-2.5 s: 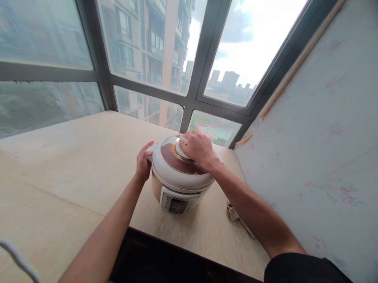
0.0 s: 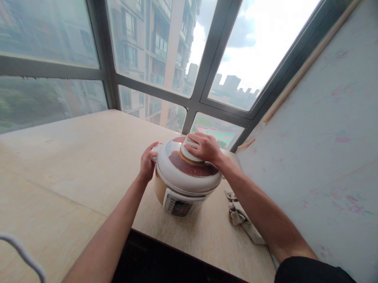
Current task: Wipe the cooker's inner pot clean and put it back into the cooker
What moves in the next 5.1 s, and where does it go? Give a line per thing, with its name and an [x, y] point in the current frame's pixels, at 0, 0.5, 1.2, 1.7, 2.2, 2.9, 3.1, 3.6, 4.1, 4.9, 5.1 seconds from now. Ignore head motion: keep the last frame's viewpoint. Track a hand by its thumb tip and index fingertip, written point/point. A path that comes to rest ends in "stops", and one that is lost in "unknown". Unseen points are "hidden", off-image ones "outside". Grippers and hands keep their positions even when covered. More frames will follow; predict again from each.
white and gold electric pressure cooker: [184, 192] [184, 192] [184, 192] [184, 192] [185, 194] [189, 197] [198, 200] [240, 219] [249, 219] [248, 214] [248, 215]
white and red cooker lid with handle: [190, 161] [190, 161] [191, 162] [192, 161] [191, 162] [190, 168] [199, 171] [245, 189] [253, 190] [256, 185] [255, 185]
left hand: [156, 152]/[158, 145] [156, 153]/[158, 144] [155, 153]/[158, 145] [156, 153]/[158, 145] [156, 152]/[157, 144] [154, 158]/[153, 152] [163, 161]/[161, 154] [205, 172]/[203, 164] [215, 172]/[213, 164] [216, 167]/[214, 176] [213, 165]/[217, 174]
right hand: [186, 145]/[189, 144] [185, 146]/[189, 145] [186, 149]/[185, 141] [220, 153]/[215, 144] unknown

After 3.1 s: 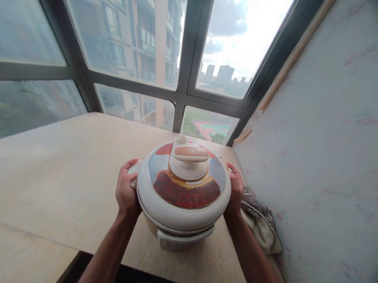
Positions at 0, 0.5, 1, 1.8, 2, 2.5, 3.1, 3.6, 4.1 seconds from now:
white and gold electric pressure cooker: [184, 219] [239, 239] [250, 238] [249, 230] [248, 231] [244, 230] stops
white and red cooker lid with handle: [185, 179] [242, 197] [253, 197] [256, 190] stops
left hand: [136, 172]/[136, 162] [191, 181]/[189, 170] [203, 179]/[202, 169] [205, 172]/[204, 183] [202, 169]/[208, 179] [184, 195]/[193, 193] [169, 209]/[178, 213] stops
right hand: [229, 171]/[228, 166] [289, 196]/[286, 187] [304, 205]/[295, 195] [309, 212]/[285, 198] [307, 211]/[285, 198] [261, 266]/[261, 264] [181, 226]/[179, 227] [171, 215]/[167, 215] [171, 216]/[166, 216]

